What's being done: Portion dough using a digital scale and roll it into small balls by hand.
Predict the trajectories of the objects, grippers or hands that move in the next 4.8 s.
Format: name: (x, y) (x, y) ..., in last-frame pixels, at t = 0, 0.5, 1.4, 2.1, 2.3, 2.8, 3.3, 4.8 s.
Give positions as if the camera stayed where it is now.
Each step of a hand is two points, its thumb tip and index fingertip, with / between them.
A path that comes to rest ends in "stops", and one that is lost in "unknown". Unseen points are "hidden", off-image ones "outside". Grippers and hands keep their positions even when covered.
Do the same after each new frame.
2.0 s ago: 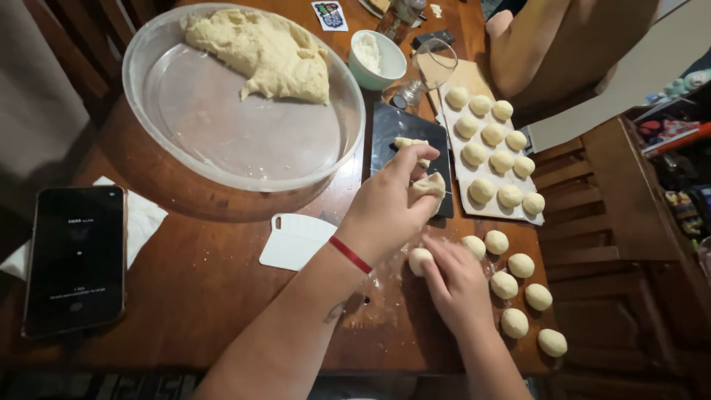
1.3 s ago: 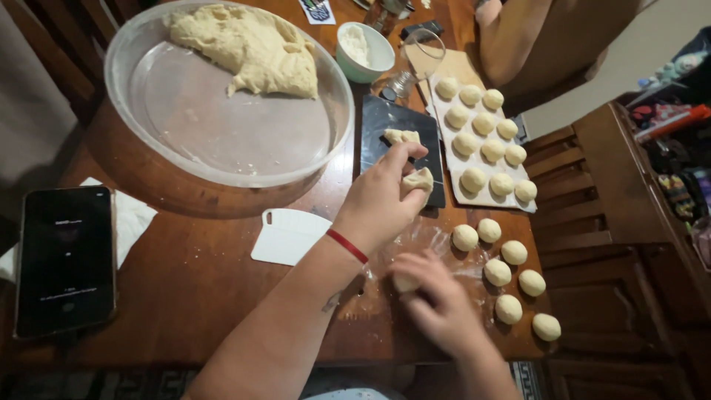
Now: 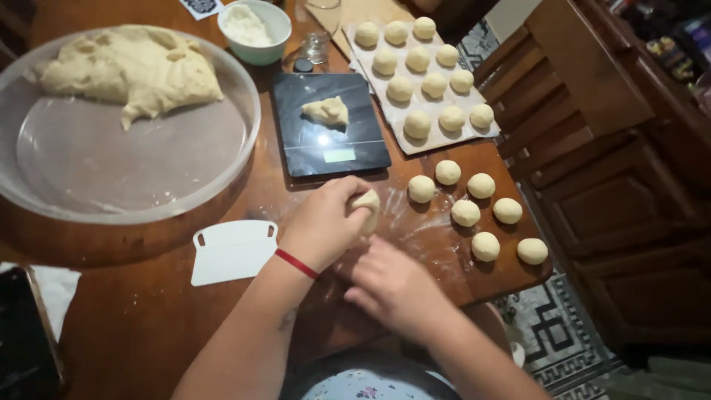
round dough ball: hidden hidden (396, 287) (387, 293) (413, 251) (432, 231) hidden (436, 227)
rough dough chunk: (366, 206) (356, 216) (357, 201) (360, 201) (353, 207) (379, 210) (400, 227) (392, 233)
left hand: (361, 206)/(374, 202) (349, 215)/(346, 209) (360, 206)/(348, 202) (364, 202)/(357, 187) (354, 221)/(332, 199) (375, 225)/(369, 205) (410, 249)/(407, 232) (411, 236)/(411, 237)
right hand: (342, 292)/(340, 270) (354, 318)/(345, 290) (407, 280)/(407, 247) (399, 286)/(391, 258) (430, 245)/(428, 222) (438, 227)/(438, 203) (407, 242)/(403, 228) (347, 102)/(336, 106)

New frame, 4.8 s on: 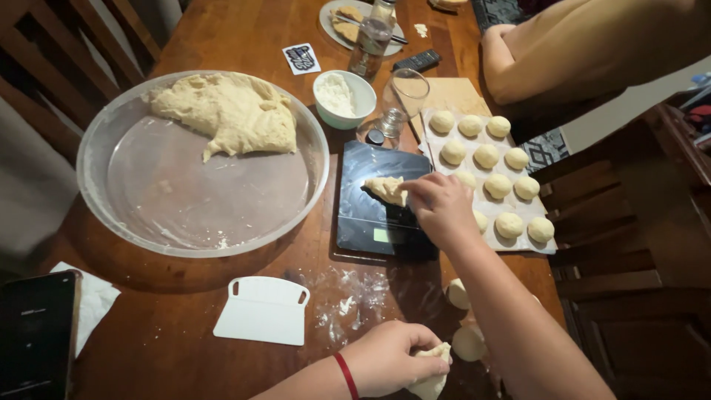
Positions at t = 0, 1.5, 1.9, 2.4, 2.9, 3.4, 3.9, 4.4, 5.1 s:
rough dough chunk: (430, 371) (442, 373) outside outside (430, 273) (415, 194) (408, 197) stops
small dough portion: (388, 190) (380, 187) (369, 199) (382, 346) (399, 353) (393, 347) (415, 322) (414, 322) (434, 317)
left hand: (445, 366)/(443, 363) (455, 383)/(445, 381) outside outside (427, 278)/(432, 268) (428, 200)/(426, 178) (447, 356)/(451, 338) (435, 339)/(426, 326) (427, 316)/(436, 301)
right hand: (410, 193)/(398, 192) (382, 202)/(384, 173) (373, 204)/(370, 194) (392, 346)/(380, 344) (420, 378)/(410, 353) (415, 362)/(410, 340) (425, 324)/(427, 318) (422, 335)/(428, 314) (442, 352)/(445, 329)

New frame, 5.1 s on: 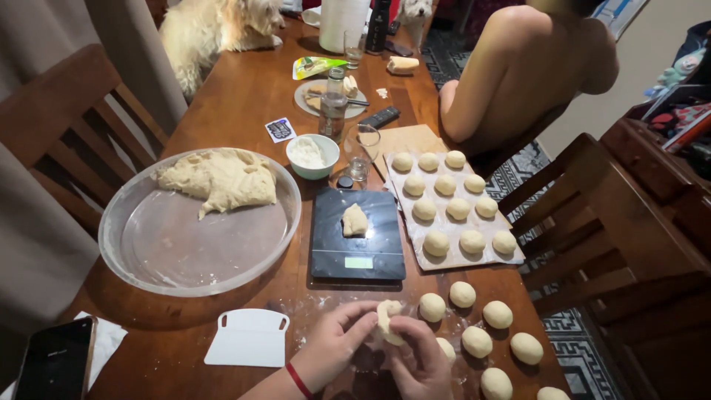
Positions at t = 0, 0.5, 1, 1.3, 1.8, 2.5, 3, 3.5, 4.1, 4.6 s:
small dough portion: (389, 320) (371, 320) (376, 323) (370, 328) (373, 331) (384, 324) (371, 329) (377, 336) (376, 326) (373, 332)
left hand: (376, 315)/(386, 304) (376, 324)/(387, 315) (383, 328)/(389, 320) (377, 319)/(386, 322) (376, 313)/(383, 315) (390, 344)/(388, 315) (377, 323)/(386, 323) (370, 311)/(386, 322) (393, 343)/(390, 321) (383, 327)/(388, 332)
right hand: (390, 345)/(391, 324) (363, 361)/(385, 321) (379, 341)/(397, 331) (378, 348)/(384, 323) (379, 342)/(384, 323) (394, 342)/(394, 329) (379, 349)/(385, 326) (385, 347)/(381, 326) (385, 346)/(385, 332) (382, 351)/(385, 331)

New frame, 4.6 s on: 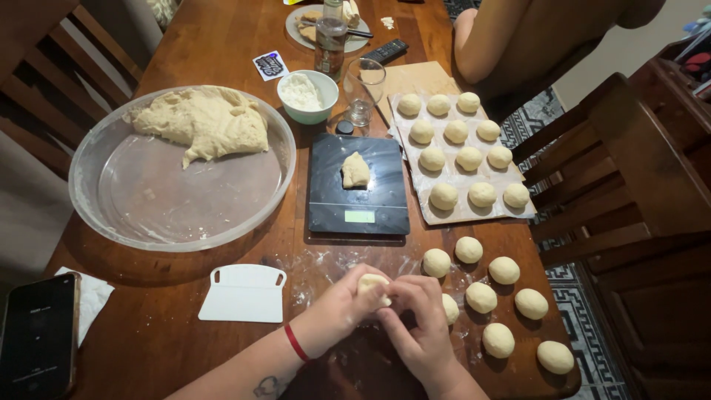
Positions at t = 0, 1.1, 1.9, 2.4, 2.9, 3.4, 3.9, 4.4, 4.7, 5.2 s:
small dough portion: (374, 290) (379, 285) (373, 297) (370, 299) (368, 292) (364, 294) (358, 302) (393, 323) (383, 324) (366, 324)
left hand: (385, 286)/(390, 289) (392, 298)/(393, 281) (382, 282)/(395, 285) (377, 276)/(392, 285) (384, 287)/(395, 285) (365, 277)/(388, 278) (373, 300)/(394, 277) (308, 295)/(341, 224) (301, 275)/(336, 227) (269, 249)/(306, 216)
right hand: (383, 310)/(386, 289) (391, 305)/(394, 289) (384, 318)/(390, 294) (382, 315)/(388, 292) (381, 315)/(384, 290) (367, 317)/(371, 272) (378, 307)/(358, 293) (393, 342)/(400, 315) (325, 334)/(322, 293) (299, 346)/(290, 310)

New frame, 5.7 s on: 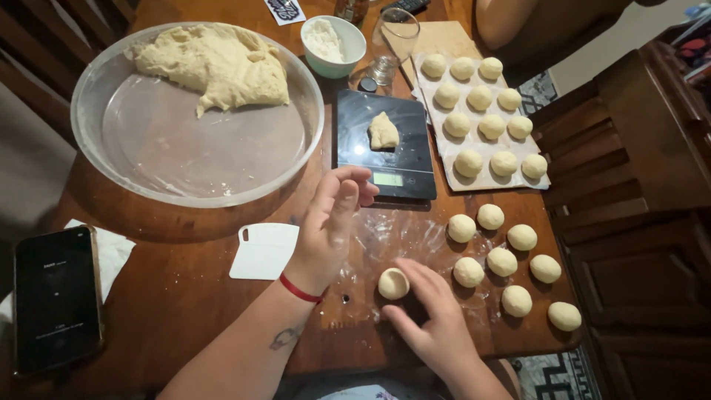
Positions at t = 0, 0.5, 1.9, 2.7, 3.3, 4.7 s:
small dough portion: (393, 283) hidden (367, 256) hidden hidden (415, 302)
left hand: (348, 188)/(369, 176) (331, 181)/(351, 166) (311, 170)/(317, 164) (321, 175)/(328, 172) (340, 183)/(346, 180) (351, 188)/(355, 186)
right hand: (387, 309)/(397, 262) (325, 313)/(316, 275) (370, 270)/(359, 237) (300, 359)/(291, 333) (344, 343)/(336, 304) (436, 318)/(437, 281)

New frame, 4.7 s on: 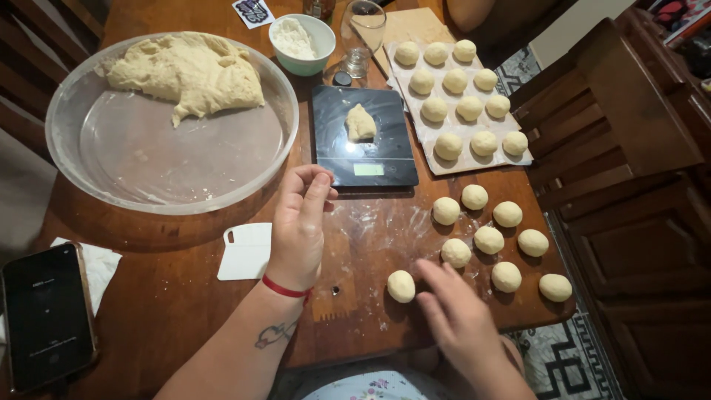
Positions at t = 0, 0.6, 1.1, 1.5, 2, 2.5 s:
small dough portion: (401, 286) (392, 299) (401, 297) (404, 298) (407, 300) (410, 303)
left hand: (322, 179)/(327, 176) (326, 181)/(333, 181) (323, 182)/(332, 181) (321, 176)/(328, 178) (330, 180)/(335, 181) (363, 193)/(363, 194)
right hand: (423, 299)/(421, 264) (408, 316)/(384, 282) (402, 303)/(395, 276) (360, 297)/(359, 258) (345, 324)/(339, 286) (447, 316)/(461, 277)

